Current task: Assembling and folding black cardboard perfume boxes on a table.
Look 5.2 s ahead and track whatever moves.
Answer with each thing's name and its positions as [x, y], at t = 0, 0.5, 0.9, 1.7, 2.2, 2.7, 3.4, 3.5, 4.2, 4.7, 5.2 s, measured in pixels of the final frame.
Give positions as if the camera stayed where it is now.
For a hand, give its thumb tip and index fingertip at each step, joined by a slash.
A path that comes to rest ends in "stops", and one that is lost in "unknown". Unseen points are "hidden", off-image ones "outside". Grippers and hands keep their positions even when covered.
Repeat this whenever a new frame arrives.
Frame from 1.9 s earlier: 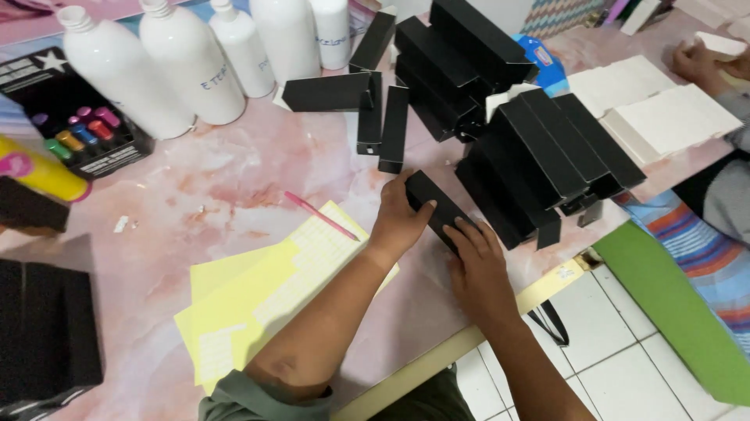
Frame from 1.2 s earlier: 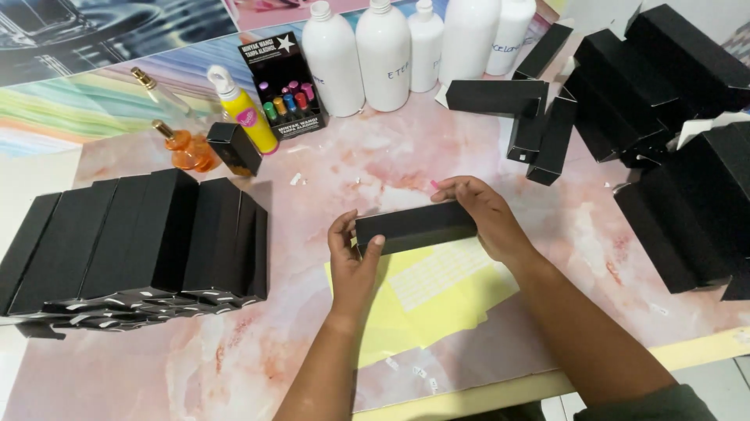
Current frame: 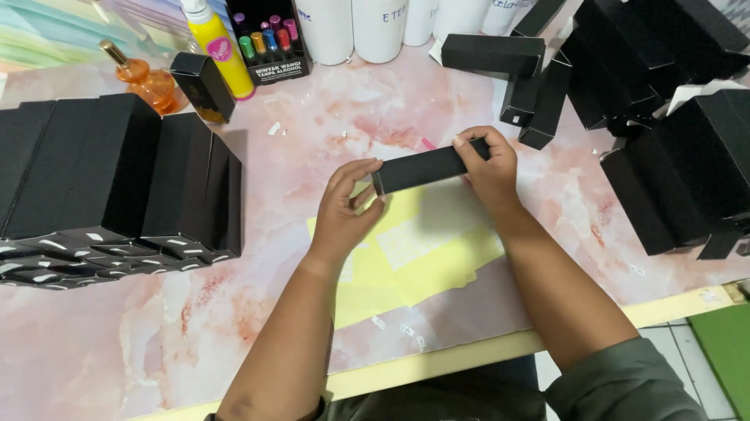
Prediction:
long black perfume box: [430, 166] [433, 177] [429, 175] [423, 175] [430, 167] [426, 183] [413, 195] [416, 195] [414, 196] [401, 186] [412, 191]
left hand: [385, 201]/[380, 164] [370, 199]/[368, 175] [367, 200]/[355, 157] [331, 184]/[349, 162] [369, 191]/[360, 168] [355, 201]/[353, 160] [342, 201]/[338, 149] [348, 205]/[331, 152] [394, 207]/[387, 194] [357, 185]/[366, 187] [379, 206]/[371, 184]
right hand: [455, 140]/[458, 138] [460, 142]/[469, 149] [449, 155]/[465, 151] [440, 191]/[448, 149] [440, 186]/[470, 129] [444, 185]/[462, 156] [428, 199]/[445, 173] [430, 199]/[446, 173] [435, 203]/[436, 184] [442, 183]/[438, 164] [441, 197]/[440, 146]

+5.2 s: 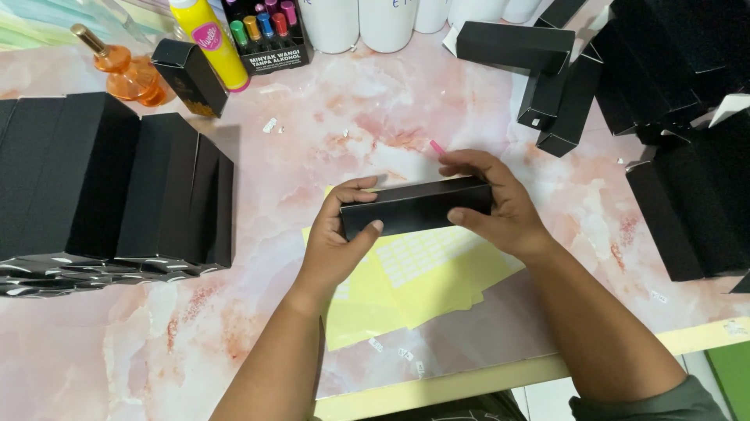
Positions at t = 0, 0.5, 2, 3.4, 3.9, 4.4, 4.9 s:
long black perfume box: [415, 208] [413, 210] [399, 199] [421, 206] [423, 205] [430, 202] [429, 203]
left hand: [378, 223]/[370, 199] [376, 212]/[378, 204] [406, 250]/[349, 178] [391, 230]/[396, 201] [394, 240]/[394, 190] [413, 248]/[401, 205] [412, 249]/[395, 224]
right hand: [446, 217]/[448, 160] [439, 212]/[440, 196] [425, 229]/[425, 177] [430, 235]/[432, 202] [429, 231]/[432, 203] [417, 228]/[444, 202] [416, 227]/[445, 203]

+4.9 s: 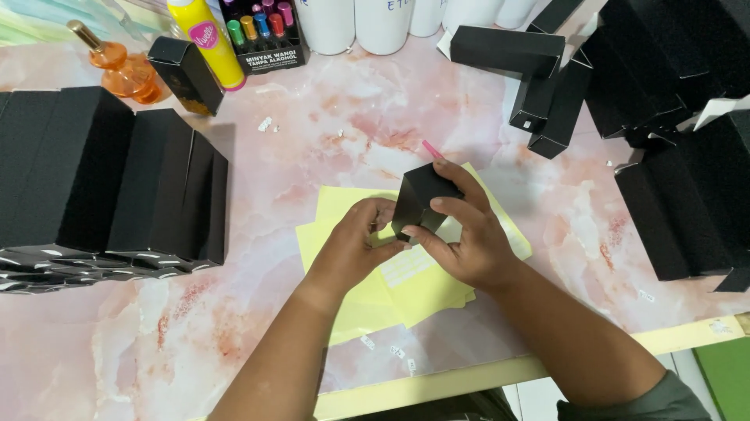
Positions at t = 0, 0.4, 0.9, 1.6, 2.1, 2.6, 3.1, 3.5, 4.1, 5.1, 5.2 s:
long black perfume box: [423, 201] [423, 202] [416, 207] [421, 202] [428, 206] [427, 210] [428, 210] [438, 224] [437, 211] [421, 200] [422, 204]
left hand: [406, 247]/[389, 223] [388, 227]/[389, 218] [386, 209]/[385, 199] [391, 223]/[394, 207] [410, 246]/[406, 197] [403, 240]/[401, 219] [401, 249]/[403, 200] [419, 259]/[412, 217] [425, 246]/[409, 201] [416, 247]/[399, 194] [415, 248]/[401, 197]
right hand: [409, 225]/[437, 200] [410, 228]/[438, 206] [406, 239]/[428, 218] [418, 223]/[441, 201] [450, 217]/[462, 197] [432, 230]/[459, 194] [450, 221]/[423, 206] [439, 243]/[446, 231] [465, 228]/[461, 198] [416, 240]/[437, 179] [420, 241]/[442, 156]

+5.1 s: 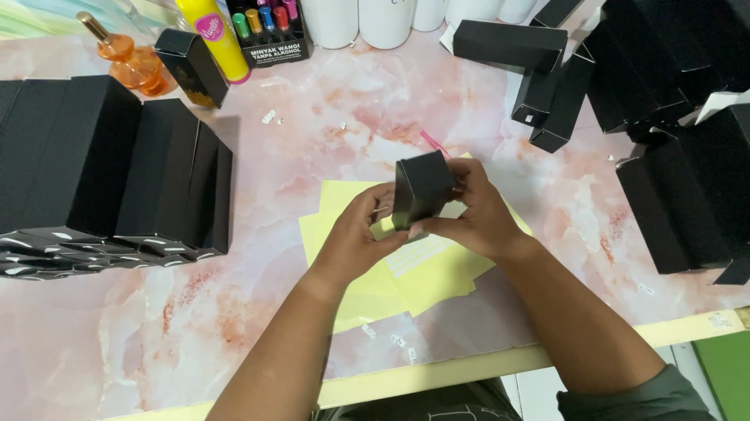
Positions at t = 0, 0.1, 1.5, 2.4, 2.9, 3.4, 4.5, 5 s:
long black perfume box: [422, 191] [423, 195] [368, 176] [351, 149] [359, 150] [371, 153] [372, 159] [374, 159]
pink pen: [435, 144] [435, 144] [435, 144] [431, 155] [433, 166] [422, 186] [447, 168] [450, 169]
left hand: [417, 237]/[400, 185] [416, 238]/[402, 187] [346, 197]/[320, 186] [378, 197]/[346, 159] [380, 200]/[352, 163] [385, 203]/[361, 163] [385, 207]/[364, 170] [384, 209]/[364, 171]
right hand: [417, 230]/[438, 170] [420, 231]/[443, 146] [429, 190]/[419, 163] [457, 174]/[457, 170] [465, 190]/[480, 194] [460, 205]/[466, 207] [413, 182]/[433, 197] [414, 180]/[434, 194]

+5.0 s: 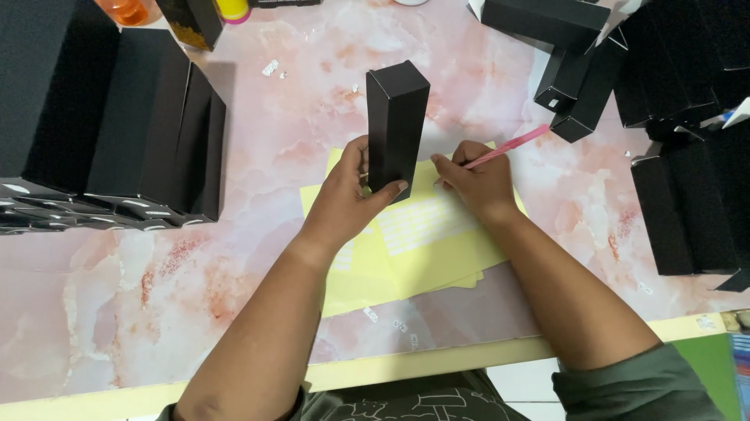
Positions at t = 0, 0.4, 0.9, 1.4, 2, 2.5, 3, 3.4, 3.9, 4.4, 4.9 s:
pink pen: [495, 153] [497, 152] [495, 151] [501, 150] [499, 149] [502, 148] [475, 140] [457, 141] stops
right hand: [430, 158]/[449, 176] [437, 156]/[453, 173] [438, 157]/[452, 173] [441, 156]/[454, 175] [444, 157]/[455, 174] [445, 157]/[457, 174] [480, 160]/[489, 153] [483, 162]/[487, 145] [439, 183]/[435, 152] [440, 182]/[433, 158] [439, 182]/[432, 163]

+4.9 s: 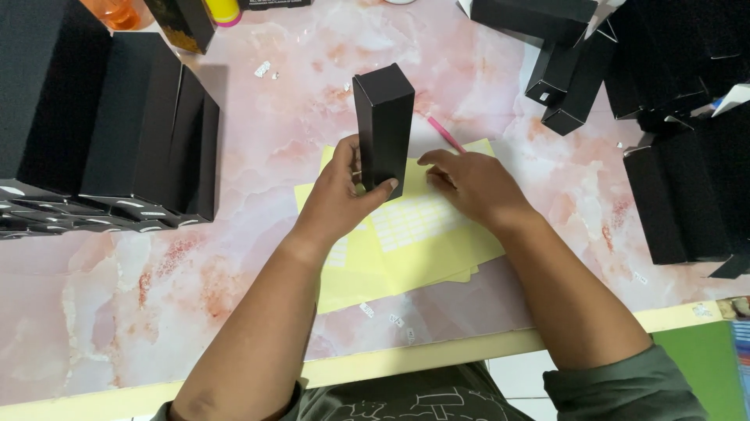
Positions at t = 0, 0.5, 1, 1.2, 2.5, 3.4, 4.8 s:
long black perfume box: [383, 131] [382, 131] [382, 131] [384, 131] [354, 99] [354, 99] [346, 124]
small white label sticker: hidden hidden hidden hidden [423, 204] [410, 196] [405, 197]
left hand: [394, 188]/[374, 144] [394, 187]/[373, 144] [394, 188]/[372, 144] [395, 187]/[374, 144] [428, 209]/[408, 174] [400, 207]/[391, 162] [380, 168]/[339, 140]
right hand: [434, 179]/[426, 160] [432, 182]/[431, 180] [431, 182]/[429, 179] [438, 182]/[429, 171] [426, 208]/[431, 206] [425, 199]/[435, 173] [410, 201]/[426, 178]

